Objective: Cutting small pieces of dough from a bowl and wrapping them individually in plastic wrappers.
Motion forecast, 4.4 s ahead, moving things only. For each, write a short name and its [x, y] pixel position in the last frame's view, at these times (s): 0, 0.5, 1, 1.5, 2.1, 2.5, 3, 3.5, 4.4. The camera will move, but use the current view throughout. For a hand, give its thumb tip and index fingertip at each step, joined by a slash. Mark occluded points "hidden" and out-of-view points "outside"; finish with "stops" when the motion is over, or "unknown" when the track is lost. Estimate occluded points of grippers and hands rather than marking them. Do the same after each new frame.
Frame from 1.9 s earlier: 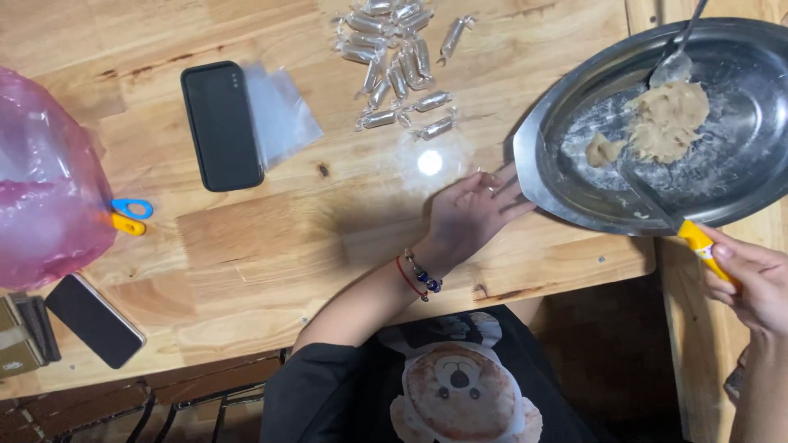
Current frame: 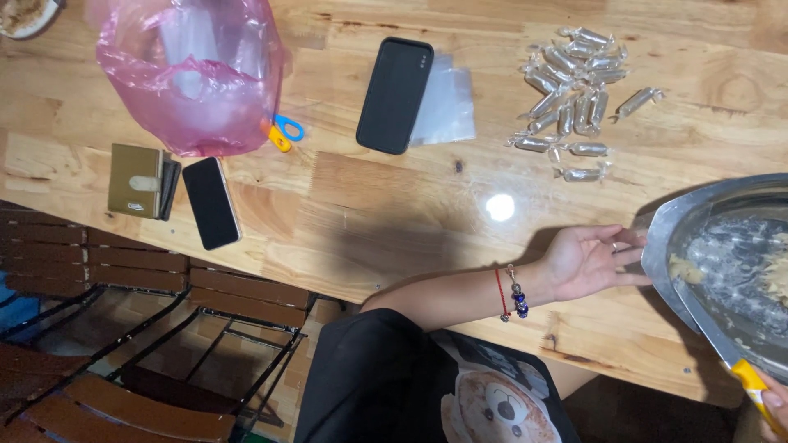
yellow-handled knife: hidden hidden outside outside [731, 365] [740, 358] [785, 366] [733, 357] [779, 365]
small piece of dough: hidden hidden [729, 251] [760, 246] [674, 269] [685, 258] [726, 258] [685, 262] [728, 261]

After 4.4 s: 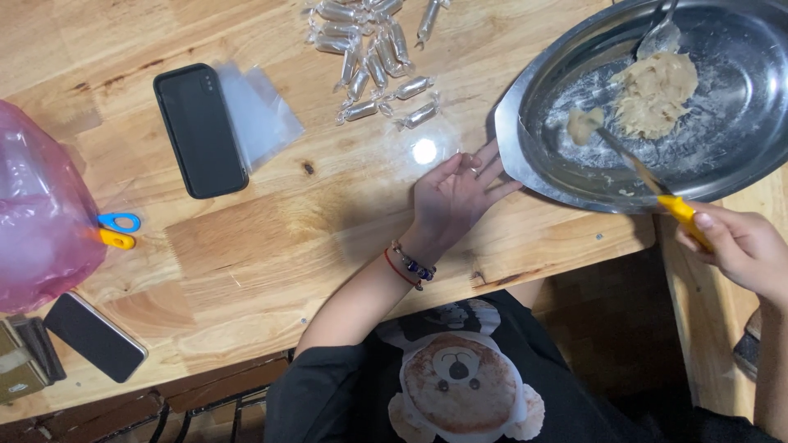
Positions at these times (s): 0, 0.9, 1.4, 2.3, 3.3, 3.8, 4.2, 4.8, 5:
yellow-handled knife: [660, 196] [609, 213] [658, 194] [615, 201] [621, 202] [620, 202] [619, 204] [613, 208] [613, 207]
small piece of dough: [584, 124] [543, 147] [598, 116] [545, 138] stops
left hand: [462, 155]/[467, 171] [461, 154]/[470, 173] [461, 152]/[464, 169] [392, 177]/[409, 181] [381, 170]/[392, 181] [358, 129]/[373, 143] [346, 134]/[340, 141] [361, 160]/[354, 154] [366, 161]/[361, 138]
right hand: [695, 217]/[662, 214] [645, 236]/[643, 270] [688, 223]/[669, 201] [642, 228]/[634, 203] [649, 230]/[639, 205] [647, 229]/[639, 205] [647, 230]/[639, 206] [640, 234]/[632, 210] [641, 232]/[632, 209]

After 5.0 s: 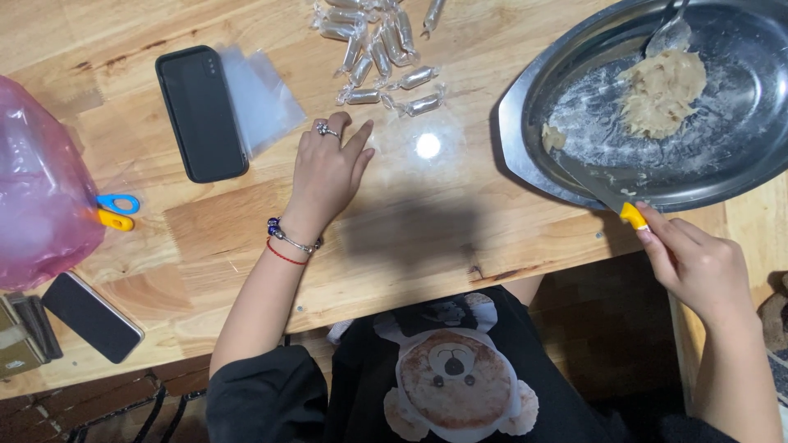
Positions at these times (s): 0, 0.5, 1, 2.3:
wrapped dough candy: [362, 95] [362, 95] [369, 111] [387, 123]
left hand: [371, 150]/[367, 126] [362, 116]/[358, 82] [357, 115]/[358, 104] [521, 215]/[525, 198]
right hand: [647, 231]/[639, 208] [647, 231]/[640, 208] [648, 230]/[643, 206] [640, 215]/[634, 192]

